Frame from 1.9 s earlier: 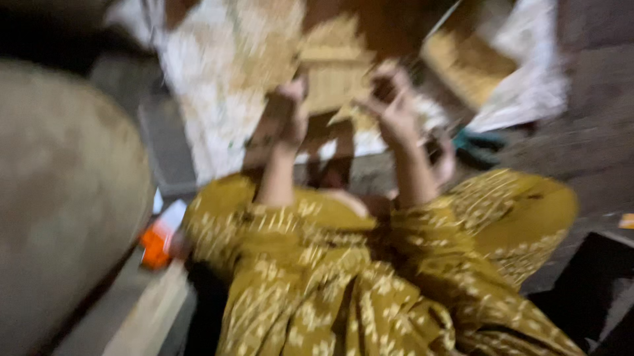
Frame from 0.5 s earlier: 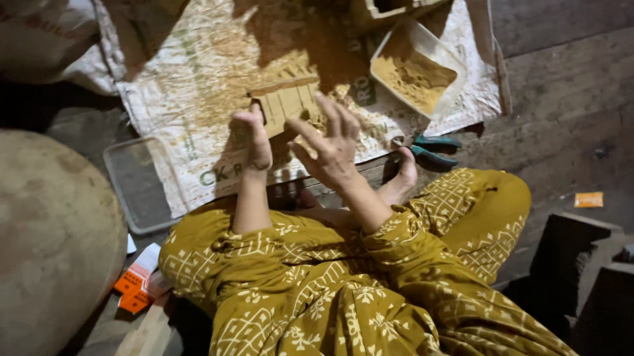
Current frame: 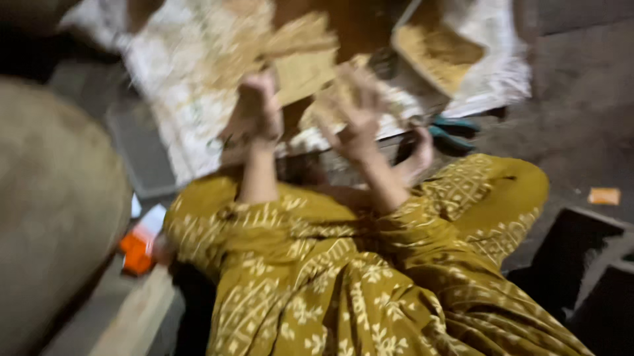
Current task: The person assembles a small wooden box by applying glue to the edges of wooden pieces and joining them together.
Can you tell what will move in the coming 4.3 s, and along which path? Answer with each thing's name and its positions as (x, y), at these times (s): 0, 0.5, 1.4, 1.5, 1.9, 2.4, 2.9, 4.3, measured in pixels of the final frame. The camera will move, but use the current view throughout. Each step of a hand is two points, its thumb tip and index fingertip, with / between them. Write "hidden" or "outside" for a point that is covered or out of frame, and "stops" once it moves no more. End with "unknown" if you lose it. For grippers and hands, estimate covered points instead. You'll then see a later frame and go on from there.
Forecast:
small slatted wooden box: (302, 69) (308, 69) (311, 70) (307, 69) (309, 71) (315, 75) stops
left hand: (259, 77)/(265, 89) (256, 81)/(269, 54) (253, 69)/(274, 43) (255, 77)/(271, 40) (253, 80)/(263, 50) (260, 84)/(269, 53) (262, 82)/(277, 55) (264, 82)/(275, 53)
right hand: (317, 111)/(324, 91) (304, 108)/(308, 102) (405, 55)/(404, 51) (416, 57)/(406, 52) (345, 102)/(353, 102) (345, 93)/(348, 91) (326, 105)/(349, 79) (350, 96)/(356, 98)

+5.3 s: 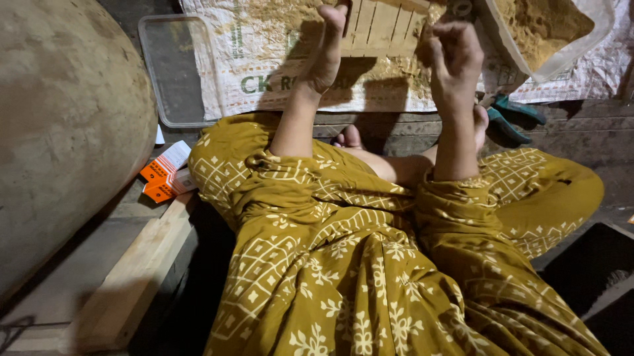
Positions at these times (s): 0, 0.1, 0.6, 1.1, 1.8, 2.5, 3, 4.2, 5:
small slatted wooden box: (384, 26) (382, 24) (382, 23) (383, 21) (383, 21) (383, 20) stops
small white glue bottle: hidden hidden hidden hidden hidden hidden hidden (529, 43) (377, 69)
left hand: (324, 16)/outside (321, 16)/outside (326, 14)/outside (333, 17)/outside (326, 16)/outside (326, 18)/outside (344, 14)/(340, 30) (329, 11)/(357, 6) (315, 9)/outside
right hand: (426, 42)/(430, 40) (420, 54)/(422, 53) (424, 56)/(428, 62) (365, 46)/(378, 51) (372, 56)/(370, 49) (368, 53)/(363, 49) (391, 64)/(376, 60) (514, 51)/(557, 51) (376, 72)/(385, 56)

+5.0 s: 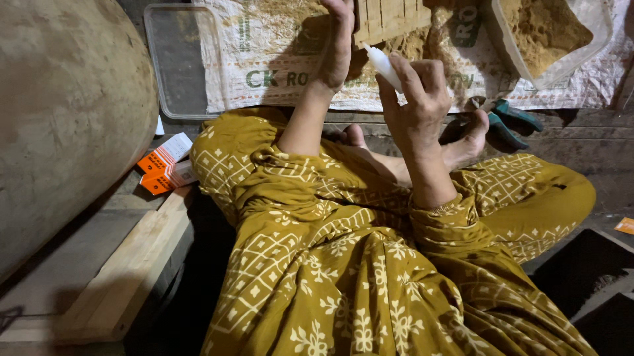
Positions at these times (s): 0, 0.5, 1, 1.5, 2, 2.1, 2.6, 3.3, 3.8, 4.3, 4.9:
small slatted wooden box: (390, 15) (392, 16) (392, 17) (391, 17) (390, 17) (391, 16) (388, 14) (388, 13) (381, 14) outside (301, 1)
small white glue bottle: (384, 67) (382, 68) (381, 71) (389, 69) (399, 66) (402, 66) (416, 62) (431, 58) (452, 56) hidden hidden
left hand: (325, 4)/outside (331, 0)/outside (330, 4)/outside (329, 5)/outside (333, 3)/outside (328, 5)/outside (326, 9)/outside (327, 1)/outside (327, 3)/(356, 7) (343, 2)/(326, 3) (300, 37)/(280, 26)
right hand: (383, 70)/(394, 54) (382, 68)/(390, 55) (383, 68)/(389, 55) (391, 68)/(396, 56) (399, 64)/(406, 54) (403, 64)/(409, 54) (414, 61)/(424, 51) (429, 55)/(438, 49) (455, 62)/(469, 51) (572, 74)/(553, 94) (534, 54)/(537, 60)

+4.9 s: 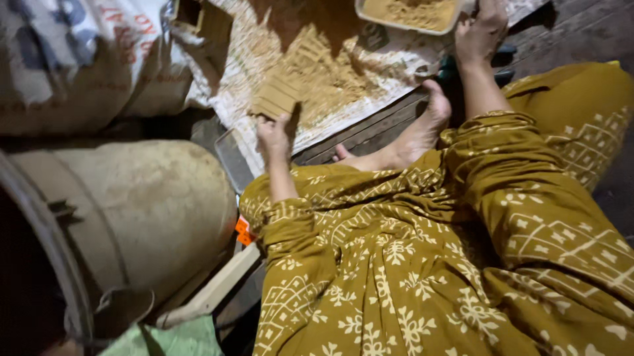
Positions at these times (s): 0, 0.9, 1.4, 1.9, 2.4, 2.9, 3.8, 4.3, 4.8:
small slatted wooden box: (276, 96) (303, 98) (302, 101) (303, 92) (293, 94) (302, 96) stops
left hand: (285, 114)/(273, 115) (309, 133)/(300, 121) (296, 116)/(297, 105) (285, 102)/(296, 105) (279, 103)/(284, 114) (287, 103)/(294, 114) (286, 106)/(297, 112) (291, 108)/(303, 113) (287, 107)/(298, 113)
right hand: (470, 9)/(475, 11) (395, 74)/(387, 63) (317, 90)/(318, 83) (409, 7)/(409, 2) (404, 7)/(401, 13) (330, 97)/(333, 95) (321, 102)/(326, 93) (321, 108)/(329, 89) (339, 75)/(337, 69)

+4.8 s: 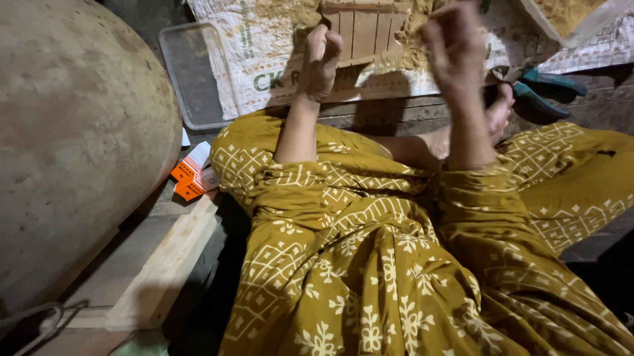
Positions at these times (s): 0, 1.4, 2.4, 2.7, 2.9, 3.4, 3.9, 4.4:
left hand: (338, 38)/(335, 48) (328, 33)/(339, 32) (330, 34)/(322, 10) (330, 32)/(327, 30) (330, 33)/(332, 42) (329, 33)/(325, 6) (331, 33)/(332, 31) (329, 34)/(328, 19)
right hand: (429, 24)/(437, 15) (413, 61)/(427, 39) (413, 56)/(428, 37) (413, 57)/(427, 37) (412, 58)/(426, 37) (418, 73)/(427, 29) (414, 63)/(427, 30) (411, 62)/(429, 30)

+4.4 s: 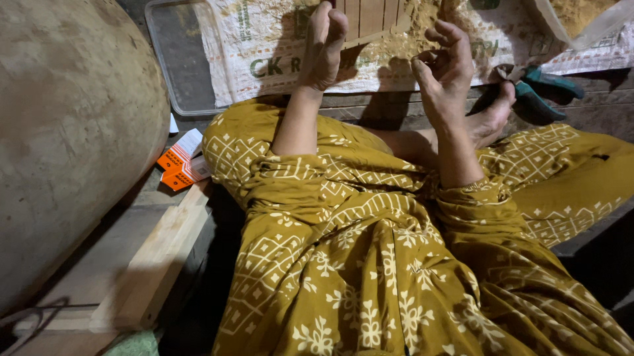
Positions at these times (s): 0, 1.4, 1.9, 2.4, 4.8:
left hand: (336, 23)/(333, 7) (343, 23)/(338, 34) (335, 21)/(333, 7) (331, 20)/outside (336, 12)/outside
right hand: (418, 58)/(438, 26) (423, 51)/(422, 52) outside outside unknown

